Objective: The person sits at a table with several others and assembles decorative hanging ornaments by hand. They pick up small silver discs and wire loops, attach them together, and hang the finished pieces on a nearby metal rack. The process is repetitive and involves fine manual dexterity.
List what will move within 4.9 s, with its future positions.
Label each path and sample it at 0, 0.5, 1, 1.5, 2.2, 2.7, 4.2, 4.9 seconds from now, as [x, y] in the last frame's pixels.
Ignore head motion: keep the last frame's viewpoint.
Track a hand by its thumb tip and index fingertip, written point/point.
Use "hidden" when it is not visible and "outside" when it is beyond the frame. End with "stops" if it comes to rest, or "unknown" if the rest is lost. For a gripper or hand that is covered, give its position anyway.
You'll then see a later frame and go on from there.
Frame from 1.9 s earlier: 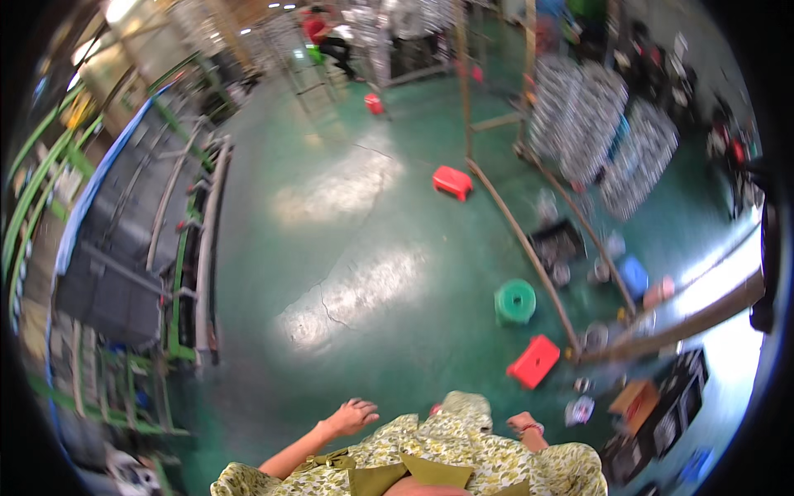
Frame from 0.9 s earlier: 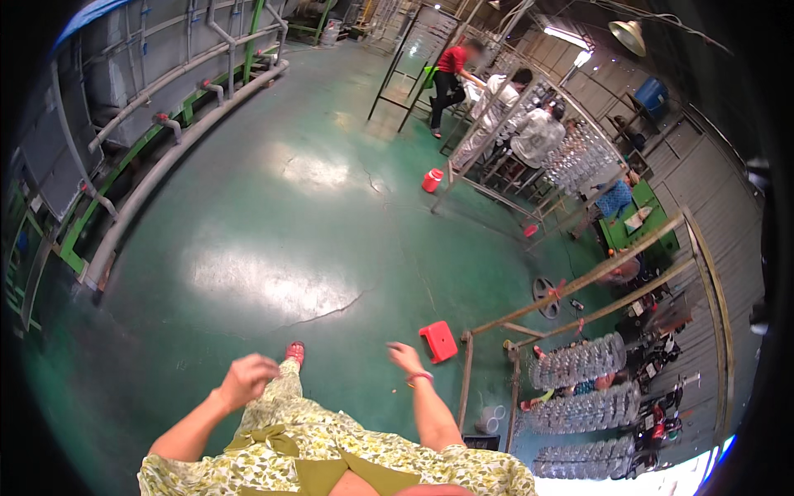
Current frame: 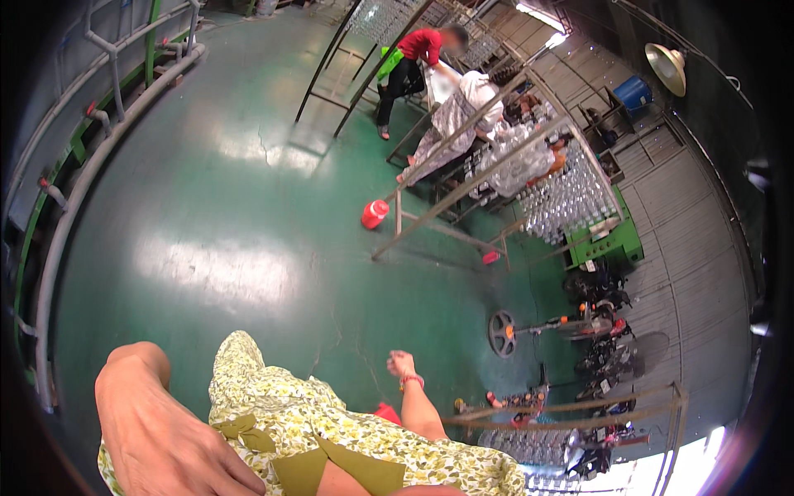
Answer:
left hand: outside [306, 107]/[332, 114] [342, 129]/[347, 129] [366, 108]/[368, 114] [392, 92]/[390, 96] [432, 85]/[432, 85] [469, 91]/[472, 100] [444, 112]/[447, 115]
right hand: [391, 353]/[387, 353] [355, 338]/[355, 337] [361, 273]/[362, 274] [387, 185]/[385, 191] [438, 153]/[435, 155] [515, 128]/[512, 133] [402, 140]/[396, 144] [399, 152]/[395, 156]

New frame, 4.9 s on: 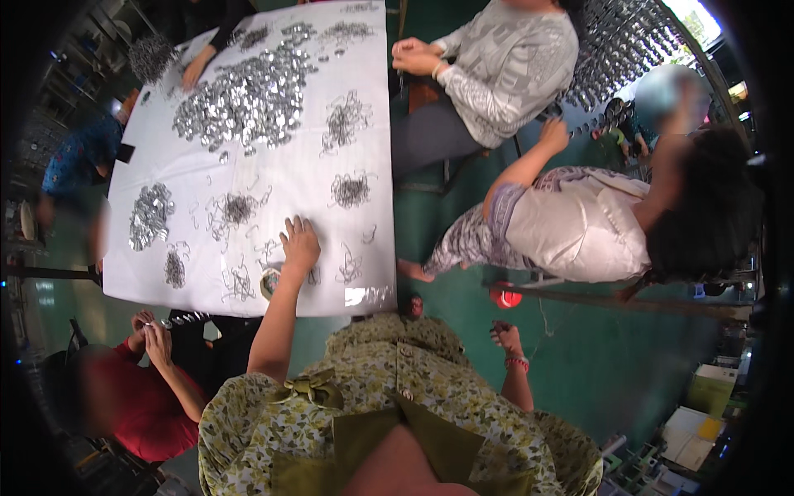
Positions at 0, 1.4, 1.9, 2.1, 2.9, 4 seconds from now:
left hand: [310, 238]/[304, 222] [313, 250]/[313, 246] [326, 251]/[322, 247] [327, 251]/[324, 244] [335, 261]/[328, 249] [314, 279]/[311, 260]
right hand: [494, 323]/[492, 323] [491, 231]/[494, 227] [474, 243]/[473, 234] [464, 255]/[463, 247] [479, 274]/[483, 269] [417, 325]/[412, 307]

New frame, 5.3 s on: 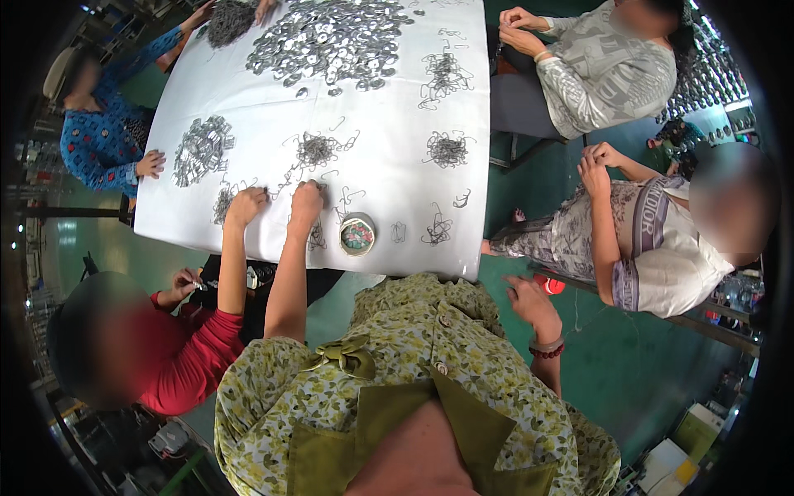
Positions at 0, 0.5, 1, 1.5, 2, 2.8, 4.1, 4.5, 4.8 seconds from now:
chain of silver discs and wire hooks: hidden hidden [519, 217] [527, 220] [525, 160] [497, 161] [520, 183] [496, 156] [532, 135]
left hand: [315, 187]/[316, 186] [334, 182]/[333, 180] [373, 202]/[372, 198] [387, 183]/[386, 183] [355, 169]/[353, 160] [492, 180]/[494, 169] [517, 184]/[517, 181] [491, 160]/[488, 154] [530, 142]/[530, 136]
right hand: [509, 294]/[505, 279] [530, 246]/[517, 226] [512, 226]/[526, 200] [535, 211]/[531, 216] [530, 156]/[522, 153] [514, 169]/[508, 157] [630, 141]/[630, 141] [656, 110]/[651, 107] [712, 122]/[715, 128]

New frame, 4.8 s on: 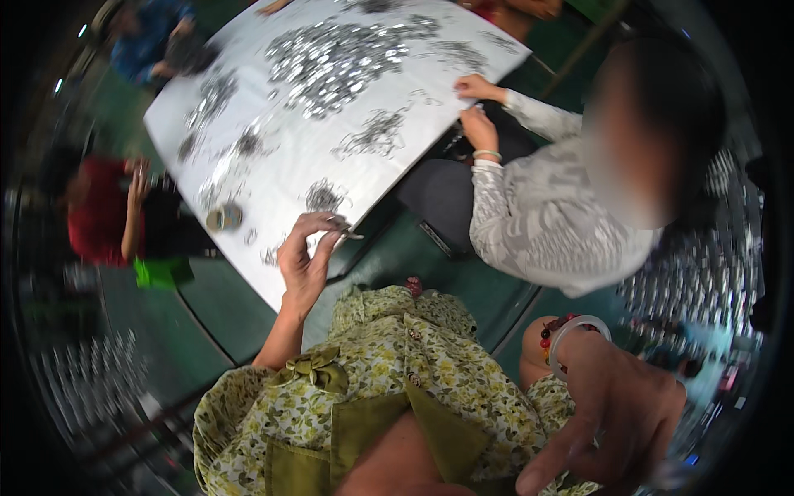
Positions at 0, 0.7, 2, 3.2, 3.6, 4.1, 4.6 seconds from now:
chain of silver discs and wire hooks: [341, 228] [303, 228] [297, 139] [316, 127] [289, 132] [270, 153] [255, 166]
left hand: [335, 234]/[330, 227] [306, 235]/[297, 230] [297, 155]/[294, 148] [260, 179]/[259, 176] [273, 139]/[272, 132] [272, 156]/[268, 151] [254, 173]/[247, 168]
right hand: [619, 471]/[607, 487] [615, 220]/[614, 236] [296, 127]/[292, 121] [325, 117]/[323, 104] [303, 130]/[305, 109] [282, 153]/[274, 127] [327, 119]/[326, 117]

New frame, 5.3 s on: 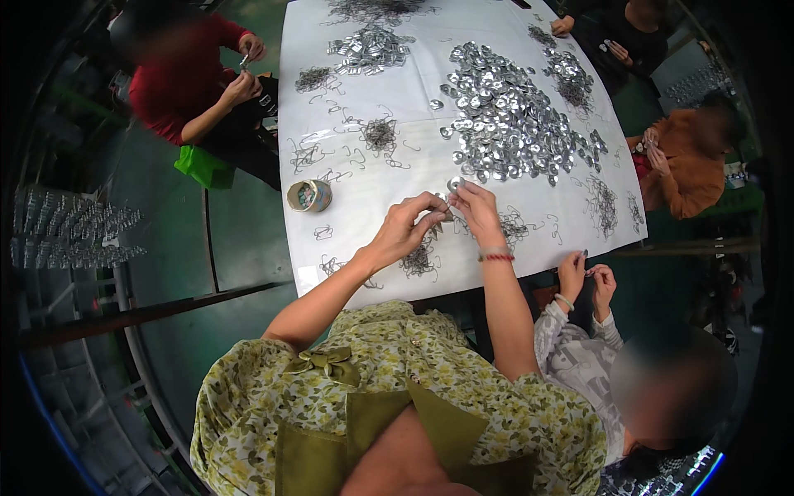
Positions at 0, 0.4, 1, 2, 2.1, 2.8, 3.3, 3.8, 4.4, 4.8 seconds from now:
chain of silver discs and wire hooks: [445, 213] [461, 229] [468, 220] [527, 228] [530, 228] [533, 248] [477, 223] [444, 223] [419, 218] [464, 218]
silver disc: [454, 185] [442, 196] [442, 196] [442, 196] [442, 196] [442, 196] [442, 196] [442, 196] [442, 191] [475, 209]
silver disc: [460, 195] [472, 213] [478, 217] hidden hidden hidden hidden hidden hidden hidden
left hand: [441, 217]/[441, 211] [459, 233]/[459, 226] [441, 220]/[439, 168] [343, 248]/[340, 243] [344, 256]/[339, 249] [411, 155]/[409, 151] [481, 220]/[477, 219] [431, 225]/[432, 220] [418, 219]/[417, 209] [454, 231]/[449, 219]
right hand: [458, 186]/[456, 181] [477, 222]/[479, 207] [485, 225]/[485, 213] [555, 231]/[555, 215] [555, 234]/[558, 218] [543, 254]/[554, 236] [491, 231]/[494, 220] [477, 202]/[473, 196] [444, 189]/[439, 176] [478, 216]/[482, 192]

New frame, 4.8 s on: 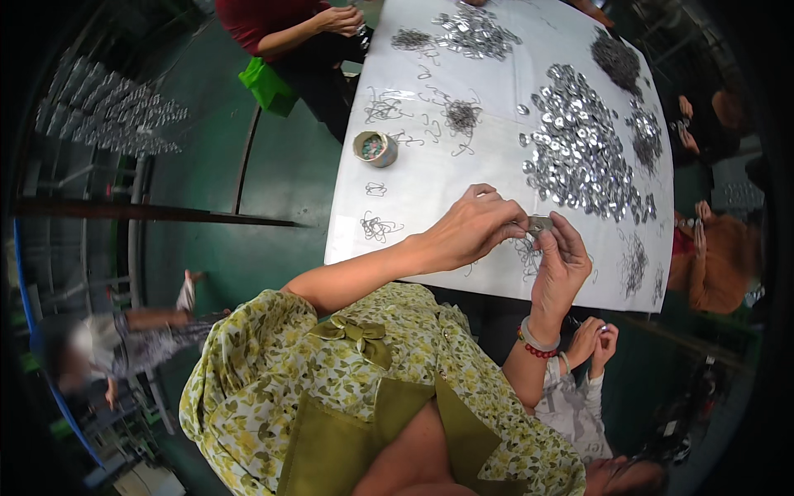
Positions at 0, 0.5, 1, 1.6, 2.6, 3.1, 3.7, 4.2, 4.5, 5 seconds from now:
chain of silver discs and wire hooks: [531, 229] [526, 235] [532, 224] [530, 228] [504, 194] [503, 196] [517, 214] [528, 238] [527, 225] [555, 238]
silver disc: hidden hidden hidden hidden hidden [549, 198] [520, 198] [534, 221] [534, 222] hidden
left hand: [519, 238]/[519, 225] [465, 156]/[462, 155] [454, 156]/[452, 153] [529, 223]/[531, 213] [503, 196]/[508, 181] [494, 197]/[495, 190] [505, 216]/[508, 207] [521, 237]/[520, 217] [509, 219]/[510, 190] [456, 156]/[459, 151]
right hand: [544, 232]/[554, 212] [542, 249]/[555, 235] [556, 233]/[563, 219] [536, 230]/[555, 209] [508, 205]/[523, 184] [544, 199]/[552, 191] [530, 203]/[533, 186] [540, 230]/[544, 217] [541, 228]/[545, 218] [565, 249]/[577, 239]

